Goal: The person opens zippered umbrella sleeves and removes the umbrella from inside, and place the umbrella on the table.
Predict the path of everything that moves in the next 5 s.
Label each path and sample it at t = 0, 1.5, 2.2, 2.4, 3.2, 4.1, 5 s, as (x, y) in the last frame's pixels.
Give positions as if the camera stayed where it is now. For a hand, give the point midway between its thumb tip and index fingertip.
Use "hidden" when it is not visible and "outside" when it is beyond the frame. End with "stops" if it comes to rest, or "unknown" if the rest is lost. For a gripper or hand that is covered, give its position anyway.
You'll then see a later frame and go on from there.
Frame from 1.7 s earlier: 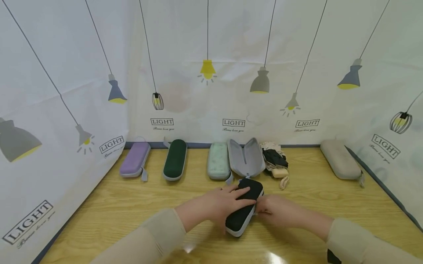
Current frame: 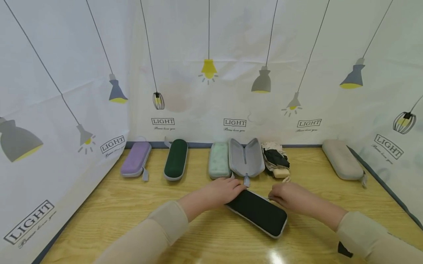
black zippered umbrella case: (256, 210) (244, 203) (240, 197) (240, 198) (240, 198) (246, 200) (250, 200)
left hand: (235, 192) (225, 195) (228, 203) (229, 203) (230, 203) (239, 208) (245, 207)
right hand: (268, 197) (271, 218) (270, 201) (270, 199) (266, 204) (251, 212) (251, 216)

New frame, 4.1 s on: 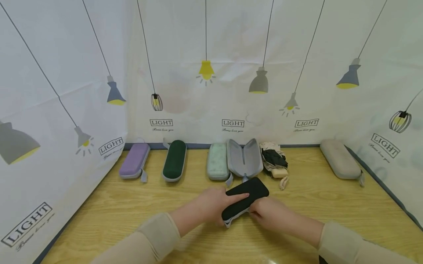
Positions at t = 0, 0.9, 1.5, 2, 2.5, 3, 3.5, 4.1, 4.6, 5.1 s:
black zippered umbrella case: (245, 200) (249, 200) (250, 201) (254, 203) (254, 203) (257, 202) (259, 202) (266, 203) stops
left hand: (237, 208) (243, 207) (242, 203) (238, 195) (240, 199) (240, 199) (241, 202) (246, 201) (246, 202) (248, 204)
right hand: (250, 212) (249, 216) (253, 195) (245, 188) (241, 193) (251, 190) (257, 190) stops

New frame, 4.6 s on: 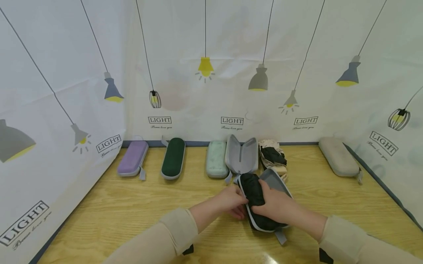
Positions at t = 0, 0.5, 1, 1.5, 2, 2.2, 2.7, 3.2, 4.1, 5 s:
black zippered umbrella case: (265, 202) (265, 200) (264, 201) (264, 201) (265, 202) (266, 202) (272, 204) (283, 206) (311, 194) (312, 188)
folded black umbrella: (258, 202) (259, 201) (276, 181) (297, 187) (300, 202) (301, 202) (300, 201) (307, 202) (334, 190) (332, 182)
left hand: (246, 200) (247, 202) (247, 197) (245, 195) (246, 196) (248, 196) (254, 197) (266, 199) (290, 188) (294, 182)
right hand: (254, 190) (256, 188) (274, 172) (293, 177) (294, 192) (296, 192) (291, 194) (300, 197) (326, 185) (327, 183)

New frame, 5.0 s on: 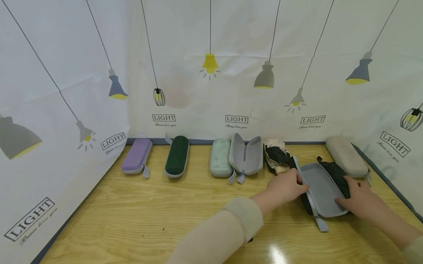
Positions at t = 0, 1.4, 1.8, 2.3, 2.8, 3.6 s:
black zippered umbrella case: (319, 189) (306, 161) (304, 158) stops
folded black umbrella: (340, 183) (323, 156) (321, 155) (321, 155) (324, 157) (325, 158)
left hand: (300, 183) (298, 161) (297, 157) (294, 156) (292, 159) (298, 181)
right hand: (334, 184) (318, 161) (317, 158) (317, 158) (324, 154) (342, 158)

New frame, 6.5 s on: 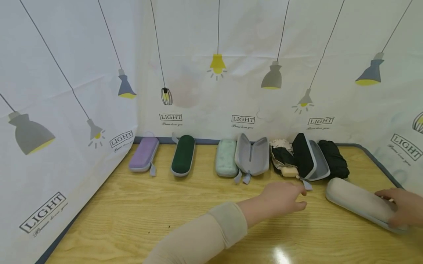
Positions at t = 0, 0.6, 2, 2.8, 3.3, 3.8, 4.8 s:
beige zippered umbrella case: (365, 205) (325, 205) (253, 205) (239, 200) stops
left hand: (302, 197) (299, 197) (236, 201) (221, 197) stops
right hand: (372, 203) (331, 205) (260, 201) (260, 191) (257, 186) (258, 188) (266, 207)

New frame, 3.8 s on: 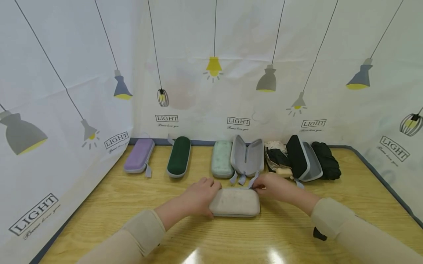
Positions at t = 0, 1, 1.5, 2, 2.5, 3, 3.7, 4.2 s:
beige zippered umbrella case: (235, 202) (235, 200) (235, 200) (240, 202) (242, 209) (245, 209) (247, 211) (251, 210)
left hand: (217, 200) (218, 198) (220, 200) (228, 203) (234, 209) (237, 210) (243, 217) (243, 204)
right hand: (253, 189) (261, 207) (252, 211) (248, 215) (258, 213) (259, 218) (263, 231) (272, 219)

